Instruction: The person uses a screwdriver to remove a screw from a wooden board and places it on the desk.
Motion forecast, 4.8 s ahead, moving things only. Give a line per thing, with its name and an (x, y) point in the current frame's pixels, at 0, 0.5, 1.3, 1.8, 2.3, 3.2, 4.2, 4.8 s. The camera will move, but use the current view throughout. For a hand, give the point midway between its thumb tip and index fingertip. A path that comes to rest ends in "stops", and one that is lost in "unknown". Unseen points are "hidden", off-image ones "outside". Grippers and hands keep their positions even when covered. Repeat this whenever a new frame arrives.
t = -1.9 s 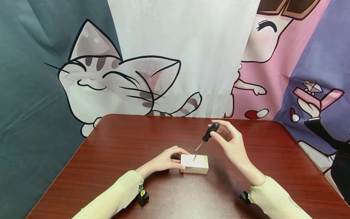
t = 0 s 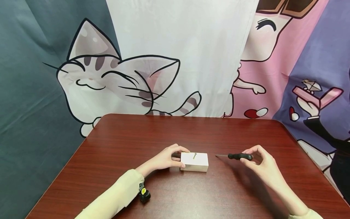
black-handled screwdriver: (235, 156) (236, 162) (231, 169) stops
left hand: (187, 161) (189, 158) (196, 157) stops
right hand: (243, 158) (242, 163) (238, 175) (237, 178) (237, 179) stops

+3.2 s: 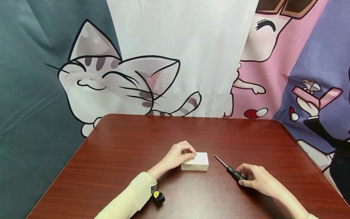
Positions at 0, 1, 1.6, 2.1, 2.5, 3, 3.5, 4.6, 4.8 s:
small metal screw: (195, 155) (195, 155) (195, 155) (195, 155) (195, 155) (195, 154) (195, 153) (178, 151) (174, 153)
left hand: (196, 156) (195, 156) (195, 156) (195, 156) (196, 157) (196, 156) (194, 155) (178, 152) (174, 154)

